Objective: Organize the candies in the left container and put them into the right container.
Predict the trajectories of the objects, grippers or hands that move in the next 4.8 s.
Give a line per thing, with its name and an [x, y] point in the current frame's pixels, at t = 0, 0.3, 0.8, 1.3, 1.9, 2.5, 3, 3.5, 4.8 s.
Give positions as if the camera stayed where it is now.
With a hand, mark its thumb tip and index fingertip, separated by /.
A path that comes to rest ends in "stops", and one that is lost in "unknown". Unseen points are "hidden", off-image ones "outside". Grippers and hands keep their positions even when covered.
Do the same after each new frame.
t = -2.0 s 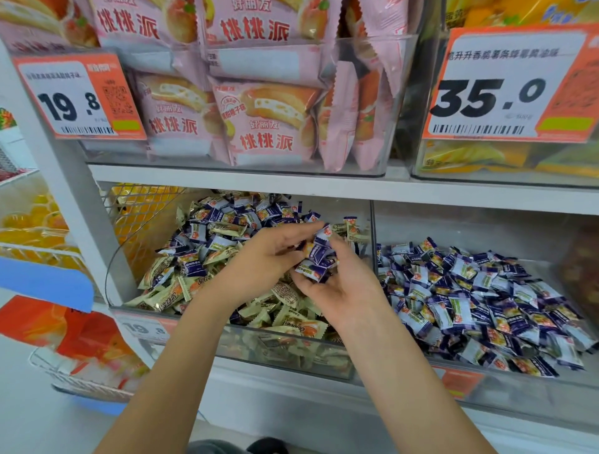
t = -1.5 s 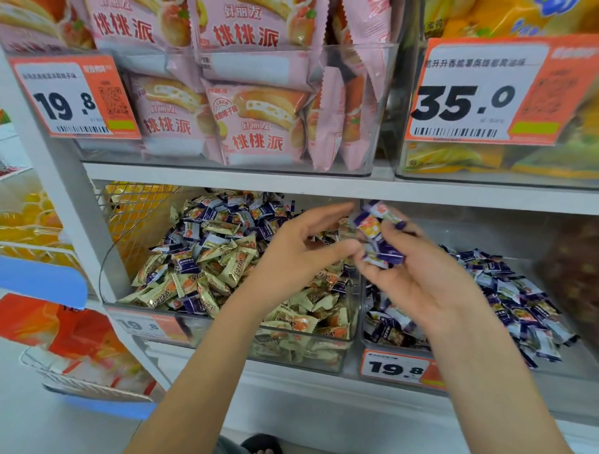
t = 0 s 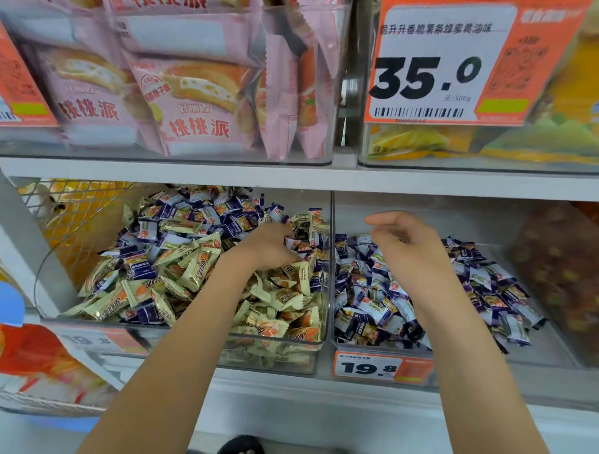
purple-wrapped candy: [297, 245] [290, 242] [333, 232] [395, 247] hidden hidden hidden hidden hidden
purple-wrapped candy: hidden hidden hidden hidden [311, 236] [287, 217] [379, 227] [400, 235] hidden
left hand: [303, 256]/[294, 228] [298, 251]/[292, 237] [350, 252]/[345, 219] [294, 234]/[297, 218] [318, 249]/[310, 214] [299, 223]/[300, 220] [377, 257]/[382, 212] [293, 232]/[302, 217] [317, 291]/[324, 263]
right hand: [378, 227]/[366, 215] [381, 226]/[368, 213] [325, 233]/[322, 208] [379, 238]/[371, 225] [377, 235]/[367, 224] [391, 232]/[380, 222] [362, 217]/[359, 199] [405, 230]/[400, 221] [384, 230]/[378, 221]

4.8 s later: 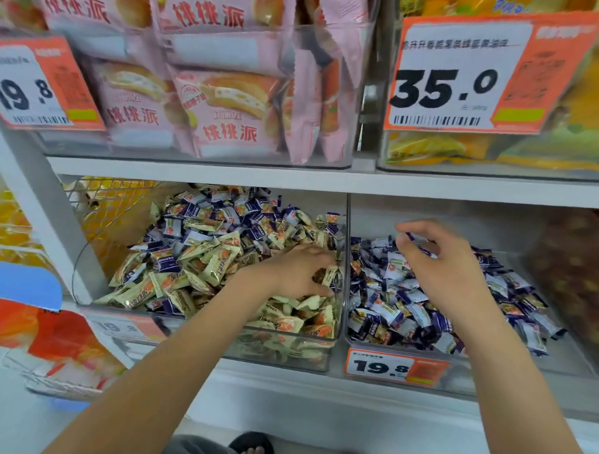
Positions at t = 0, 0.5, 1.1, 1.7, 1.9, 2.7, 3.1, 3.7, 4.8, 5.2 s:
purple-wrapped candy: hidden hidden [320, 255] [396, 232] [417, 244] hidden hidden hidden hidden hidden
purple-wrapped candy: hidden hidden hidden hidden hidden hidden [315, 261] [347, 220] hidden hidden
purple-wrapped candy: [331, 222] [331, 222] [331, 222] [331, 222] [331, 222] [331, 222] [331, 222] [331, 222] [323, 221] [312, 238]
left hand: [331, 291]/[338, 264] [312, 287]/[308, 281] [333, 261]/[322, 261] [332, 251]/[324, 249] [323, 298]/[335, 284] [290, 286]/[320, 285] [313, 265]/[311, 251] [303, 273]/[306, 248] [334, 232]/[330, 229] [330, 248]/[327, 239]
right hand: [400, 233]/[393, 224] [396, 238]/[388, 232] [387, 242]/[377, 233] [386, 231]/[379, 224] [397, 234]/[389, 224] [392, 240]/[383, 235] [391, 237]/[380, 232] [351, 222]/[352, 206] [383, 238]/[383, 221] [337, 234]/[338, 209]

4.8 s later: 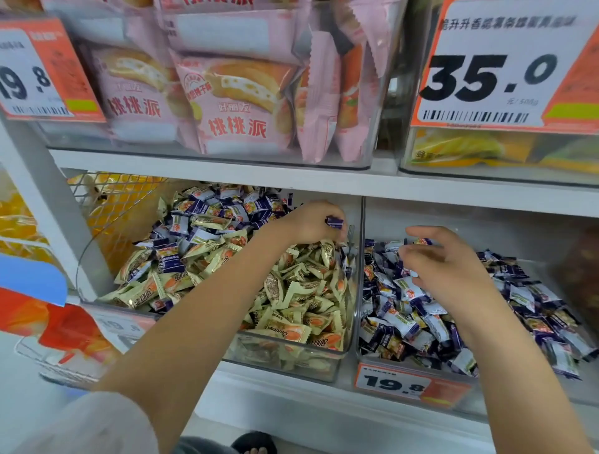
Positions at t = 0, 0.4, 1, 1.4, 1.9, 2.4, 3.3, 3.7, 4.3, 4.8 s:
purple-wrapped candy: [334, 222] [322, 242] [328, 257] [343, 244] [426, 261] [416, 265] hidden hidden hidden hidden
left hand: [346, 234]/[342, 231] [342, 253]/[339, 243] [337, 274]/[321, 235] [354, 265]/[317, 228] [350, 275]/[354, 243] [344, 288]/[338, 238] [345, 285]/[352, 254] [332, 260]/[333, 251] [312, 229]/[310, 220] [305, 224]/[305, 206]
right hand: [400, 245]/[401, 226] [350, 239]/[353, 213] [315, 258]/[312, 232] [328, 248]/[322, 229] [405, 253]/[403, 240] [393, 262]/[395, 239] [376, 255]/[379, 231] [381, 256]/[383, 232] [336, 230]/[326, 205] [304, 227]/[312, 206]

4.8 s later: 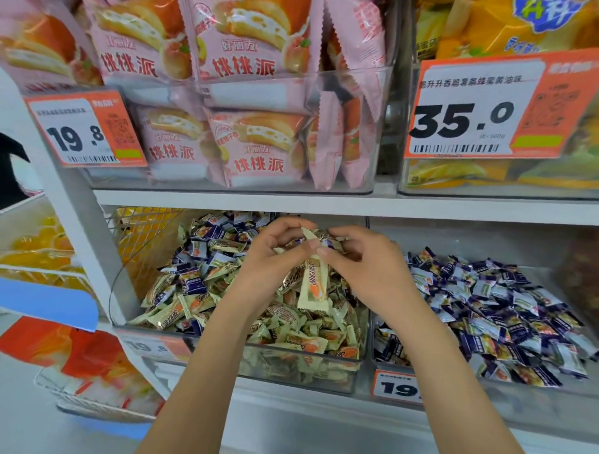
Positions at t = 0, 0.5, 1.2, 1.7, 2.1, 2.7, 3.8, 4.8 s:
purple-wrapped candy: hidden hidden [319, 251] [412, 264] hidden hidden hidden hidden
pale gold-wrapped candy: [314, 279] [303, 290] [297, 284] hidden hidden hidden hidden hidden
pale gold-wrapped candy: hidden [313, 237] [320, 241] [298, 259] hidden hidden hidden hidden
purple-wrapped candy: hidden hidden hidden hidden [351, 282] [347, 273] [329, 253] [437, 268]
left hand: [317, 243]/[316, 227] [316, 245]/[306, 222] [310, 235]/[309, 241] [281, 247]/[283, 249] [356, 304]/[355, 265] [343, 280]/[348, 264] [320, 256]/[330, 231] [337, 262]/[345, 259]
right hand: [317, 246]/[322, 226] [337, 243]/[331, 225] [318, 252]/[318, 231] [429, 250]/[420, 237] [430, 251]/[419, 238] [418, 250]/[408, 235] [316, 269]/[315, 230] [413, 261]/[404, 264]

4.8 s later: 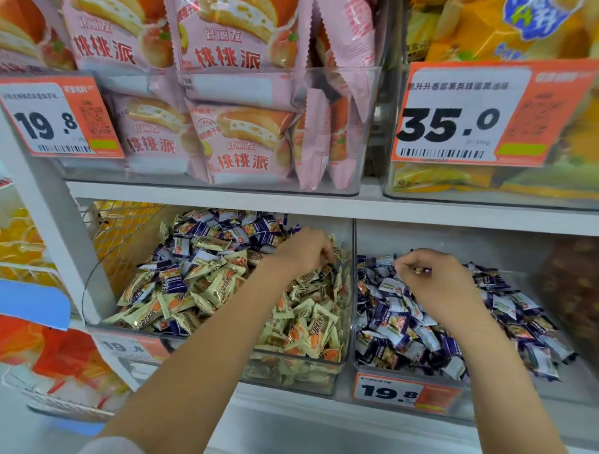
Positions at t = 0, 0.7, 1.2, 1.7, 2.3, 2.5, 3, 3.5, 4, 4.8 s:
couple of purple-wrapped candies: hidden hidden hidden [322, 237] [372, 254] [429, 262] hidden hidden hidden hidden
handful of purple-wrapped candies: hidden hidden hidden hidden hidden hidden [303, 243] [308, 246] [326, 234] [453, 273]
left hand: [323, 262]/[332, 260] [326, 269]/[330, 259] [324, 274]/[344, 260] [325, 244]/[314, 232] [353, 271]/[352, 237] [302, 263]/[312, 240] [302, 266]/[312, 227] [309, 261]/[313, 243] [331, 242]/[334, 225] [421, 258]/[436, 231]
right hand: [398, 264]/[389, 266] [379, 274]/[373, 264] [373, 273]/[365, 262] [379, 258]/[375, 247] [362, 251]/[368, 243] [402, 262]/[403, 253] [390, 265]/[385, 260] [390, 265]/[384, 261] [398, 254]/[387, 250] [456, 257]/[454, 259]

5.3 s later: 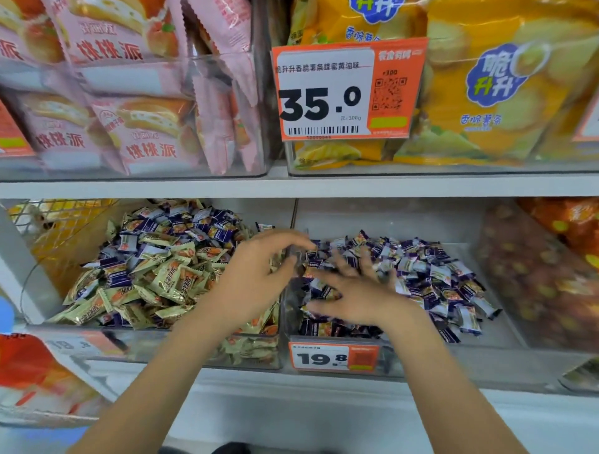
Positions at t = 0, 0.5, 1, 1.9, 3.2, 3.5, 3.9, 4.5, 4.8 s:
purple-wrapped candy: [265, 227] [265, 227] [251, 229] [270, 233] hidden hidden hidden hidden hidden
small bunch of purple-wrapped candies: hidden hidden hidden hidden hidden [220, 236] [220, 237] [261, 225] hidden
left hand: [296, 255]/[320, 243] [225, 270]/[235, 267] [205, 272]/[217, 270] [194, 272]/[211, 268] [204, 275]/[218, 272] [210, 274]/[220, 269] [204, 263]/[215, 244] [211, 268]/[217, 259] [210, 265]/[218, 251]
right hand: [308, 299]/[311, 264] [328, 268]/[340, 260] [252, 253]/[248, 246] [257, 250]/[261, 238] [308, 211]/[299, 208] [233, 248]/[228, 234] [219, 259]/[213, 231] [258, 215]/[263, 211] [376, 244]/[373, 233]

